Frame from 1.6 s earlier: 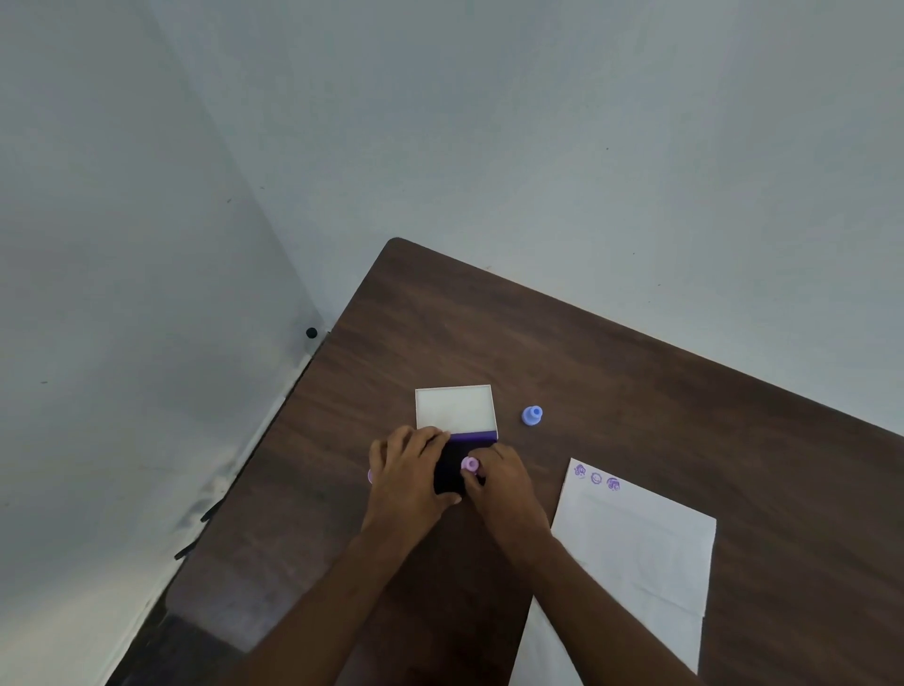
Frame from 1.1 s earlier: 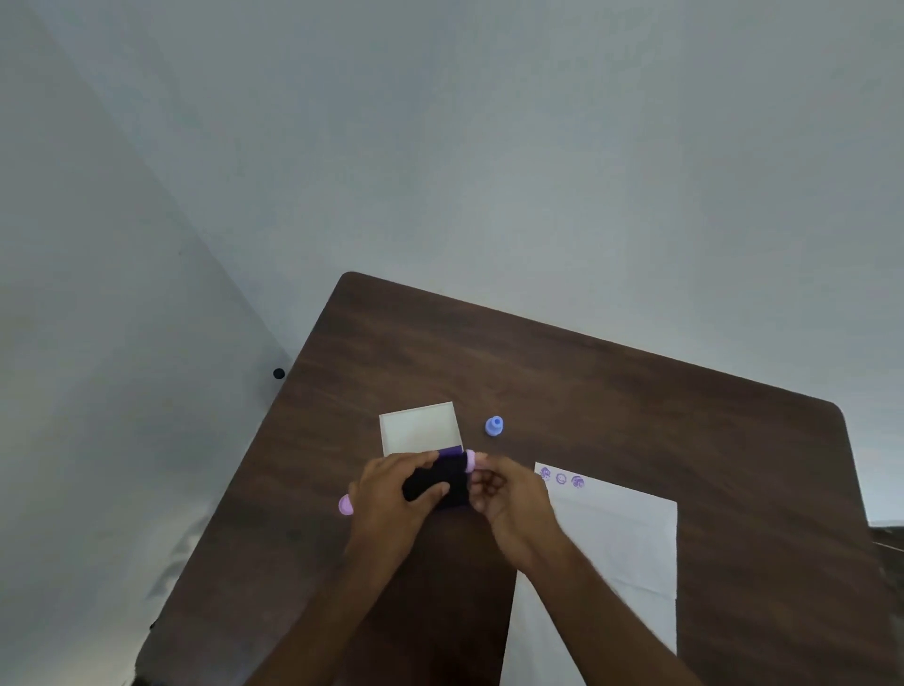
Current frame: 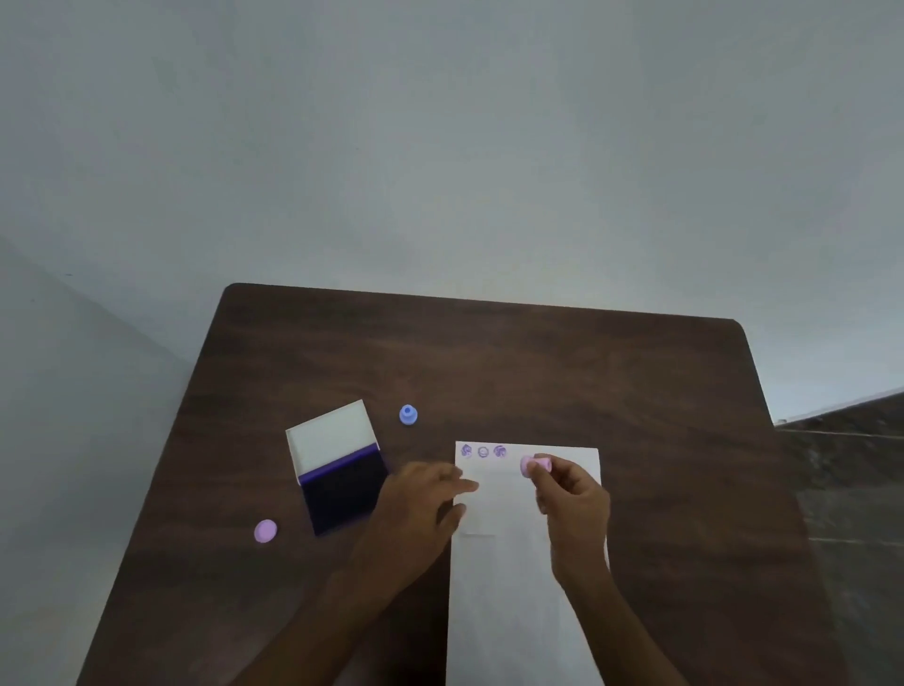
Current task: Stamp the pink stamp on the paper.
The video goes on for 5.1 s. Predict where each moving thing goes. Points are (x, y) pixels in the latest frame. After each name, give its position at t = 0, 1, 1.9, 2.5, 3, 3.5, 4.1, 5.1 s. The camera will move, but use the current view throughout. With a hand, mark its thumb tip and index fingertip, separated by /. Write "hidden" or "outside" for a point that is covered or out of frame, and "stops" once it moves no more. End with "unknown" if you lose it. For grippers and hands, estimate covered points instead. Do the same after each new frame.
pink stamp: (535, 465) (520, 454) (520, 452) (519, 451) (520, 451) (524, 449) (551, 442) (419, 476)
left hand: (461, 504)/(464, 478) (496, 489)/(498, 440) (495, 488)/(493, 433) (491, 490)/(492, 434) (493, 489)/(493, 433) (485, 493)/(499, 440) (498, 481)/(508, 454) (356, 500)/(357, 475)
right hand: (530, 462)/(531, 465) (513, 457)/(519, 451) (511, 457)/(520, 451) (509, 456)/(521, 450) (509, 457)/(521, 452) (516, 449)/(523, 448) (544, 438)/(547, 439) (412, 472)/(415, 467)

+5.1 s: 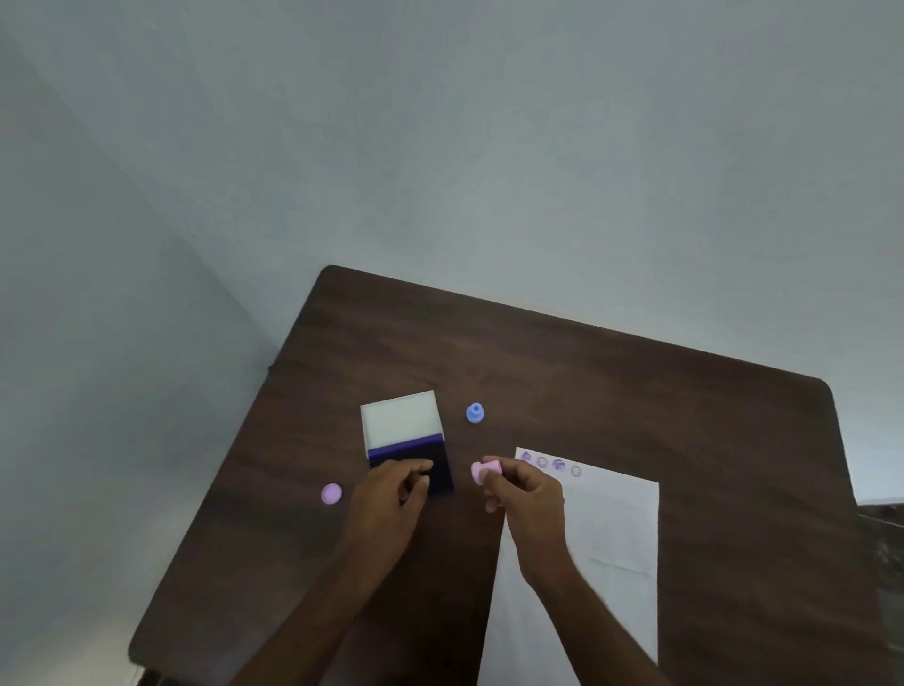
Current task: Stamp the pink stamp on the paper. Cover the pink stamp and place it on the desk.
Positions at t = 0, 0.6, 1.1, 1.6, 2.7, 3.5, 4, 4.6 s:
pink stamp: (486, 471) (415, 472) (412, 472) (410, 474) (401, 472) (403, 471) (419, 472) (460, 452)
round pink stamp cap: (331, 494) (337, 496) (334, 494) (338, 475) (382, 476) (389, 472) (404, 472) (449, 450)
left hand: (422, 482)/(425, 460) (338, 498)/(338, 490) (336, 492)/(329, 483) (344, 478)/(340, 470) (387, 488)/(380, 466) (389, 487)/(385, 461) (401, 476)/(400, 463) (425, 465)/(422, 446)
right hand: (481, 466)/(483, 462) (407, 472)/(414, 463) (404, 474)/(412, 464) (401, 475)/(410, 465) (395, 476)/(400, 466) (395, 477)/(398, 467) (407, 475)/(412, 466) (453, 453)/(461, 444)

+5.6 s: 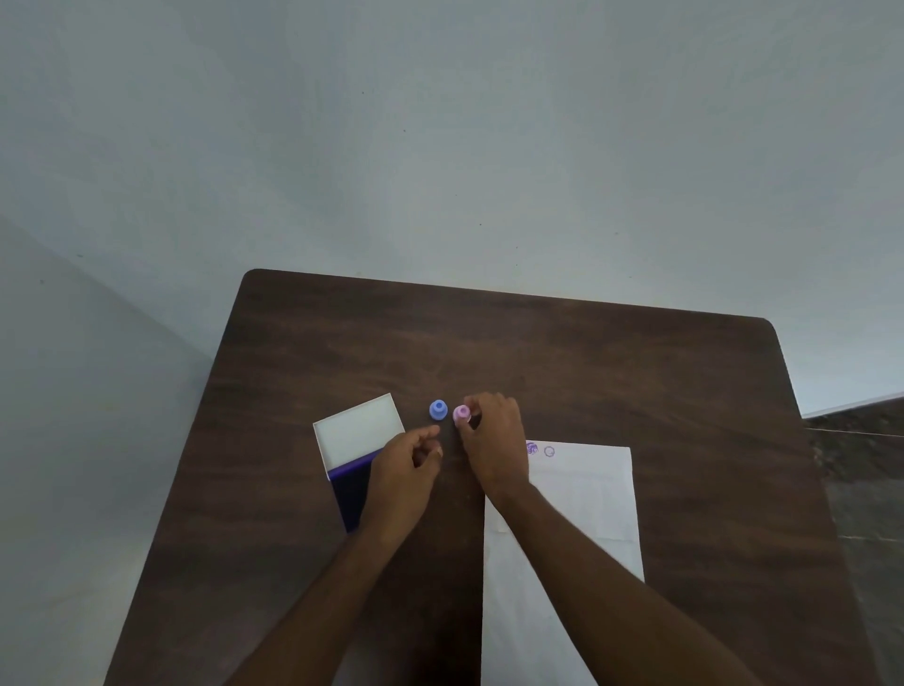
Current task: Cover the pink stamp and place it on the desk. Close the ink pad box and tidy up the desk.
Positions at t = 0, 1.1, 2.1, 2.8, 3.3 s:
ink pad box with hinged lid: (364, 460) (362, 462) (370, 476) (377, 488) (376, 490)
left hand: (435, 447)/(431, 426) (318, 466)/(303, 439) (309, 482)/(303, 459) (329, 510)/(322, 489) (328, 508)/(326, 483)
right hand: (459, 405)/(465, 409) (378, 453)/(383, 408) (419, 436)/(411, 409) (428, 468)/(429, 450) (423, 474)/(412, 485)

